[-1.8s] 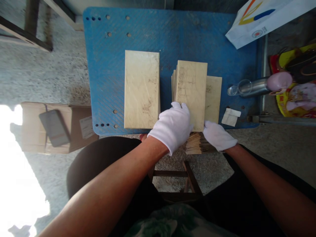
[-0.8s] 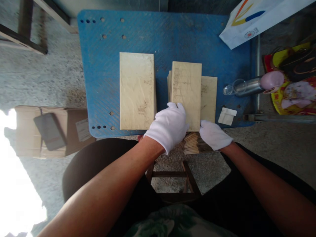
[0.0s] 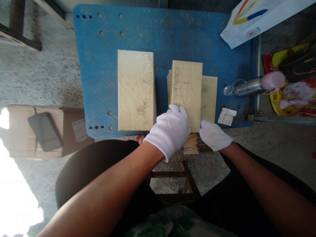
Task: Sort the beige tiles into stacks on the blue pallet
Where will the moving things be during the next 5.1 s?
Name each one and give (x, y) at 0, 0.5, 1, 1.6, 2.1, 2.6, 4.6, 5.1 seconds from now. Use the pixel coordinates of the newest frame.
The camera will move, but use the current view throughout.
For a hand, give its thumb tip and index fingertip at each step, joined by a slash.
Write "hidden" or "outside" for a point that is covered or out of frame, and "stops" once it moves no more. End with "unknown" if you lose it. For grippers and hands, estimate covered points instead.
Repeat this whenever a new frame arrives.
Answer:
beige rectangular tile: hidden hidden hidden hidden hidden hidden (168, 152) (218, 154)
left hand: (190, 129)/(181, 114) (187, 123)/(179, 107) (186, 120)/(180, 106) (187, 118)/(178, 107) (191, 121)/(181, 111) (187, 121)/(178, 112) (183, 129)/(178, 119) (215, 142)/(201, 145)
right hand: (200, 130)/(198, 129) (199, 125)/(196, 126) (203, 110)/(197, 114) (204, 111)/(199, 112) unknown

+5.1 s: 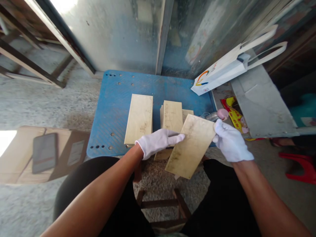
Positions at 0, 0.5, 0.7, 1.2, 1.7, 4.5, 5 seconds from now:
beige rectangular tile: (190, 146) (185, 126) (181, 121) (175, 122) stops
left hand: (186, 137)/(181, 143) (182, 120)/(183, 126) (178, 116)/(179, 122) (172, 123)/(171, 123) (171, 123)/(168, 125) (172, 125)/(167, 122) (172, 125)/(166, 121)

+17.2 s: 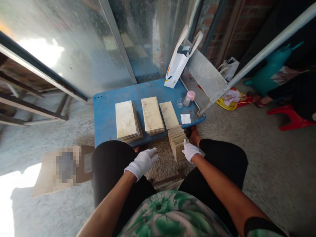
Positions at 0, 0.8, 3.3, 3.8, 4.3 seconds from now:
beige rectangular tile: hidden hidden (169, 149) (162, 142) (159, 137)
left hand: (157, 156)/(156, 150) (159, 160)/(155, 160) (171, 158)/(170, 156) (162, 142)/(163, 138) (160, 140)/(164, 138)
right hand: (181, 147)/(184, 139) (183, 153)/(184, 139) unknown

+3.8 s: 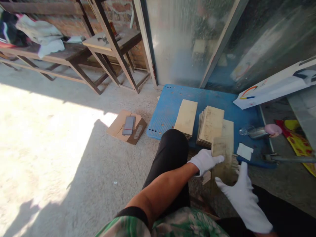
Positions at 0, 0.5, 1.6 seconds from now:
beige rectangular tile: (222, 160) (221, 153) (233, 128)
left hand: (225, 161)/(223, 156) (234, 159)/(229, 158) (216, 187)/(213, 176)

